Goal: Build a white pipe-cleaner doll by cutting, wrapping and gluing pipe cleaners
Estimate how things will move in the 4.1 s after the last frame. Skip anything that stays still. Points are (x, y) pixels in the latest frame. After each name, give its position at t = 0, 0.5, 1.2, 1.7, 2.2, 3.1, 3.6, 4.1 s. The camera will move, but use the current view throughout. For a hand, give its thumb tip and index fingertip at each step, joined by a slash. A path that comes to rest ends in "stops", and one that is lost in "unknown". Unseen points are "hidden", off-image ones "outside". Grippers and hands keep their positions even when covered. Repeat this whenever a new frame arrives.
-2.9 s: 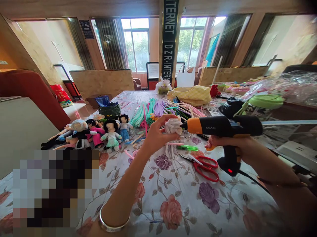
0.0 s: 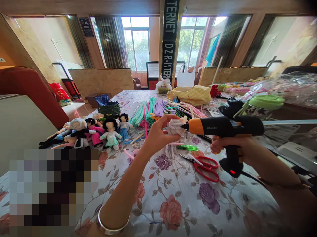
left hand: (180, 137)/(180, 120) (180, 137)/(178, 120) (178, 137)/(175, 120) (179, 137)/(173, 118) stops
right hand: (213, 143)/(216, 145) (214, 143)/(216, 143) (215, 142)/(218, 144) (216, 142)/(219, 144) (217, 142)/(218, 144) (215, 140)/(214, 138) (214, 141)/(213, 138) (213, 140)/(211, 139)

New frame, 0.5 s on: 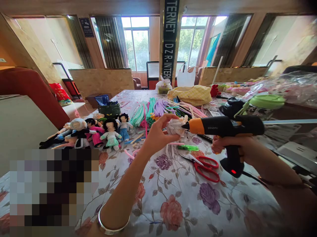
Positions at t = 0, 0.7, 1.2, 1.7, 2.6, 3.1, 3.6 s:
left hand: (180, 137)/(178, 120) (178, 137)/(175, 120) (179, 137)/(174, 118) stops
right hand: (214, 143)/(217, 143) (215, 142)/(219, 144) (217, 142)/(220, 144) (217, 142)/(219, 144) (215, 140)/(214, 138) (214, 141)/(214, 138) (213, 140)/(212, 139)

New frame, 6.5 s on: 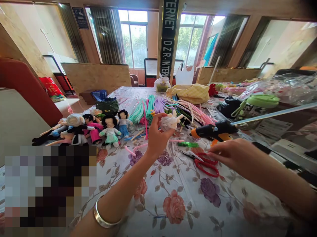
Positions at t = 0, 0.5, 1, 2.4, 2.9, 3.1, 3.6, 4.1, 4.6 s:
white-haired pipe-cleaner doll: (169, 122) (167, 123) (178, 129) (187, 136) (188, 138) (188, 138) (188, 137) stops
short white pipe-cleaner piece: (196, 156) (195, 152) (196, 132) (200, 131) (194, 137) (194, 137) (193, 136) stops
left hand: (175, 130)/(168, 117) (174, 131)/(164, 119) (180, 136)/(170, 122) (195, 146)/(186, 129) (195, 148)/(192, 129) (195, 149)/(194, 129) (195, 148)/(194, 127) (195, 142)/(194, 128) (192, 138)/(195, 128)

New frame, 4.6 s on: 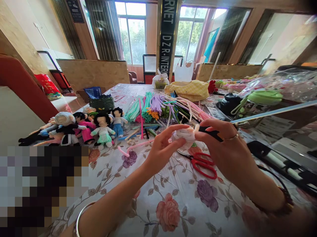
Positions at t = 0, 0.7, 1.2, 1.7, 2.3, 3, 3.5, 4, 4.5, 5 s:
left hand: (187, 139)/(191, 128) (182, 139)/(189, 129) (179, 138)/(186, 128) (177, 139)/(185, 130) (178, 138)/(184, 129) (177, 139)/(185, 129) (177, 135)/(184, 127) (176, 134)/(182, 126) (177, 135)/(184, 127) (173, 133)/(180, 126)
right hand: (207, 140)/(192, 138) (201, 141)/(194, 141) (195, 139)/(197, 140) (193, 139)/(194, 138) (193, 137)/(193, 138) (195, 138)/(194, 139) (195, 136)/(195, 137) (196, 136)/(196, 136) (194, 138)/(196, 137) (193, 139)/(194, 140)

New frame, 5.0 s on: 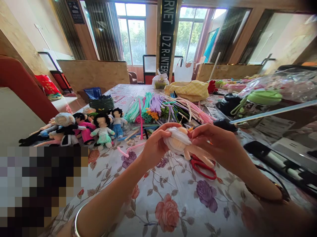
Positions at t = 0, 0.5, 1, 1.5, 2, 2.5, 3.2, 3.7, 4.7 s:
white-haired pipe-cleaner doll: (181, 142) (180, 141) (181, 142) (181, 140) (184, 132) (187, 136) (186, 138) stops
left hand: (172, 133)/(179, 127) (172, 133)/(180, 127) (174, 137)/(181, 129) (174, 135)/(181, 127) (183, 141)/(185, 120) (192, 148)/(194, 124) (191, 150)/(197, 128) (191, 151)/(200, 130) (192, 153)/(203, 133)
right hand: (192, 139)/(193, 140) (191, 143)/(192, 140) (190, 143)/(193, 141) (193, 140)/(194, 140) (200, 132)/(197, 128) (195, 139)/(195, 127) (191, 142)/(194, 131) (192, 145)/(196, 132) (190, 148)/(197, 136)

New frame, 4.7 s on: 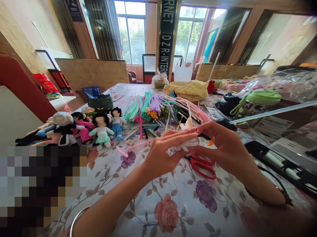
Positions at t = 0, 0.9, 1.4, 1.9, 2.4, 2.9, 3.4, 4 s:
white-haired pipe-cleaner doll: (185, 140) (179, 131) (179, 131) (183, 141) (182, 144) (179, 141) stops
left hand: (192, 153)/(203, 133) (178, 140)/(175, 123) (178, 132)/(174, 123) (178, 134)/(179, 128) (176, 132)/(180, 130) (184, 138)/(180, 132) (183, 139)/(178, 132) (181, 133)/(180, 130)
right hand: (190, 148)/(197, 136) (199, 131)/(197, 127) (201, 127)/(199, 135) (192, 140)/(192, 139) (191, 141)/(193, 140) (187, 143)/(187, 138) (189, 143)/(188, 140) (193, 141)/(192, 141)

